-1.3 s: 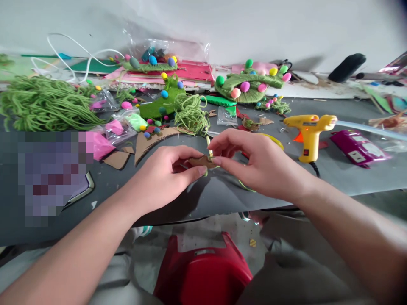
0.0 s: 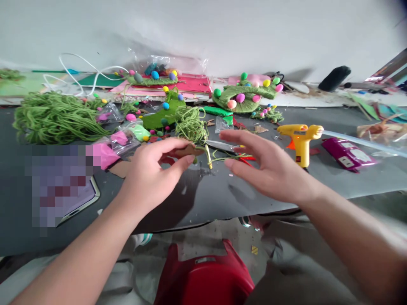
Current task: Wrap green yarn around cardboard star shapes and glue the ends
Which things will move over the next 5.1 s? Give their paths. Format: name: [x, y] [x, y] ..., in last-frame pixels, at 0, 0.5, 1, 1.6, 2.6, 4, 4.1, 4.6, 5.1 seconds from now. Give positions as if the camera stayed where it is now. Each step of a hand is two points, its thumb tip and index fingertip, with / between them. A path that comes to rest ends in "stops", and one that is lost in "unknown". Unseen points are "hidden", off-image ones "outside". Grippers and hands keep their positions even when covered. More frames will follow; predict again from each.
small cardboard star partly wrapped in green yarn: [191, 152] [202, 163] [198, 156] [199, 159] [207, 181] [206, 184] [205, 181] [192, 165] [203, 183]
green yarn strand: [226, 155] [211, 163] [206, 162] [207, 163] [212, 175] [209, 174] [206, 173] [200, 167] [208, 176]
left hand: [195, 156]/[197, 144] [206, 168]/[206, 163] [205, 160]/[202, 151] [203, 160]/[199, 147] [218, 185]/[208, 171] [214, 188]/[207, 171] [214, 184]/[206, 169] [199, 162]/[191, 153] [212, 187]/[202, 172]
right hand: [227, 162]/[218, 134] [214, 165]/[209, 167] [210, 167]/[206, 168] [219, 168]/[206, 166] [216, 170]/[217, 173] [213, 171]/[213, 174] [210, 171]/[212, 174] [212, 169]/[202, 175] [213, 174]/[203, 179]

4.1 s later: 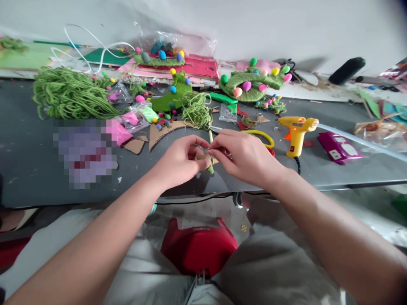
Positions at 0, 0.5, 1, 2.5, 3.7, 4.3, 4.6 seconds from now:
small cardboard star partly wrapped in green yarn: [207, 160] [198, 145] [206, 161] [207, 165] [212, 168] [204, 147] [207, 150]
green yarn strand: [209, 153] [205, 147] [211, 156] [210, 156] [219, 167] [214, 162] [218, 166]
left hand: [215, 163]/[209, 150] [205, 143]/[197, 135] [214, 164]/[205, 152] [211, 163]/[211, 161] [214, 165]/[214, 162] [206, 142]/[199, 139] [207, 145]/[202, 140]
right hand: [213, 151]/[214, 154] [215, 150]/[206, 155] [215, 155]/[206, 158] [216, 156]/[213, 159] [221, 159]/[216, 163] [219, 156]/[211, 158] [220, 153]/[211, 161]

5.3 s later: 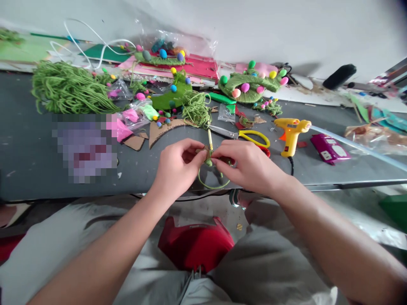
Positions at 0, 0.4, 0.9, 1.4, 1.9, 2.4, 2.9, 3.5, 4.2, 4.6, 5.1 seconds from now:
small cardboard star partly wrapped in green yarn: [209, 158] [208, 150] [199, 140] [194, 138] [197, 143] [200, 143] [201, 141] [211, 161] [197, 146] [198, 152] [205, 161]
green yarn strand: [214, 182] [215, 182] [220, 161] [232, 145] [228, 157] [226, 168] [210, 146] [215, 153] [205, 148] [207, 152] [214, 154]
left hand: [209, 153]/[206, 151] [206, 143]/[202, 138] [195, 137]/[192, 129] [189, 134]/[187, 125] [196, 138]/[192, 132] [197, 137]/[193, 132] [198, 136]/[193, 131] [213, 160]/[214, 159] [194, 142]/[194, 136] [194, 146]/[193, 140] [204, 161]/[204, 158]
right hand: [217, 161]/[214, 164] [219, 155]/[211, 158] [230, 138]/[222, 137] [260, 129]/[255, 116] [238, 132]/[228, 126] [205, 151]/[214, 163] [213, 153]/[205, 152] [220, 151]/[216, 154] [217, 158]/[202, 153] [213, 158]/[200, 162] [217, 159]/[214, 162]

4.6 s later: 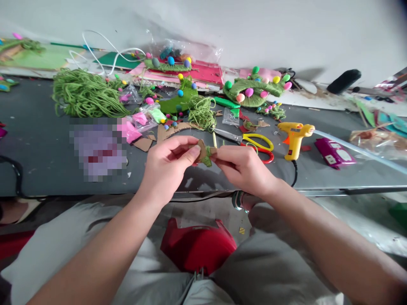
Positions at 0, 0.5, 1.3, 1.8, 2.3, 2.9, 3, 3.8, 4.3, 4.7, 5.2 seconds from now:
small cardboard star partly wrapped in green yarn: [205, 154] [211, 162] [212, 162] [209, 141] [216, 161] [215, 153] [216, 160] [213, 149] [217, 160] [216, 154] [220, 162]
green yarn strand: [212, 154] [220, 156] [219, 154] [216, 143] [224, 150] [223, 150] [223, 151] [222, 149] [224, 153] stops
left hand: [201, 148]/[200, 142] [210, 163]/[210, 160] [211, 159]/[213, 158] [209, 135]/[206, 131] [215, 157]/[220, 156] [216, 147]/[215, 144] [219, 153]/[218, 152] [213, 141]/[211, 138] [220, 157]/[220, 155] [218, 148]/[215, 146] [224, 157]/[220, 158]
right hand: [219, 160]/[205, 164] [222, 160]/[219, 164] [223, 155]/[218, 155] [224, 150]/[214, 150] [229, 155]/[225, 158] [227, 157]/[221, 163] [229, 157]/[218, 160] [226, 157]/[224, 165] [230, 159]/[227, 162] [231, 159]/[223, 162] [232, 159]/[228, 162]

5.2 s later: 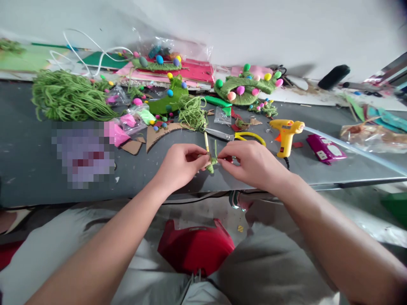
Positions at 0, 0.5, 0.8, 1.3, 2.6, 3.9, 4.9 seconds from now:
small cardboard star partly wrapped in green yarn: [211, 163] [209, 157] [211, 164] [207, 152] [208, 159] [206, 154] [213, 162]
left hand: [213, 157]/[211, 159] [210, 151]/[209, 150] [214, 161]/[213, 161] [207, 143]/[204, 144] [208, 155]/[208, 155] [208, 147]/[204, 147] [217, 157]/[217, 155]
right hand: [222, 160]/[218, 162] [221, 157]/[210, 160] [222, 158]/[218, 162] [219, 155]/[213, 160] [221, 156]/[215, 157] [218, 156]/[211, 161] [220, 153]/[210, 156]

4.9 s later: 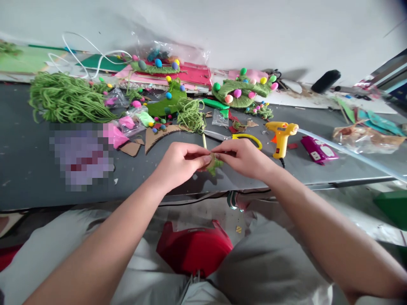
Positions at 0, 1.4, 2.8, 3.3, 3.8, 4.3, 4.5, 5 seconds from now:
small cardboard star partly wrapped in green yarn: [212, 164] [210, 159] [219, 151] [213, 164] [210, 146] [207, 155] [207, 147] [212, 155]
green yarn strand: [215, 157] [212, 155] [228, 148] [217, 157] [217, 147] [212, 153] [211, 148] [219, 150]
left hand: [215, 159]/[215, 157] [212, 153]/[212, 156] [221, 143]/[220, 142] [216, 160]/[214, 163] [207, 138]/[207, 135] [211, 152]/[212, 152] [206, 141]/[206, 142] [213, 146]/[213, 145]
right hand: [218, 155]/[208, 157] [216, 155]/[212, 158] [228, 149]/[221, 151] [220, 157]/[218, 159] [219, 153]/[213, 161] [217, 155]/[216, 158] [216, 154]/[213, 157] [220, 151]/[211, 152]

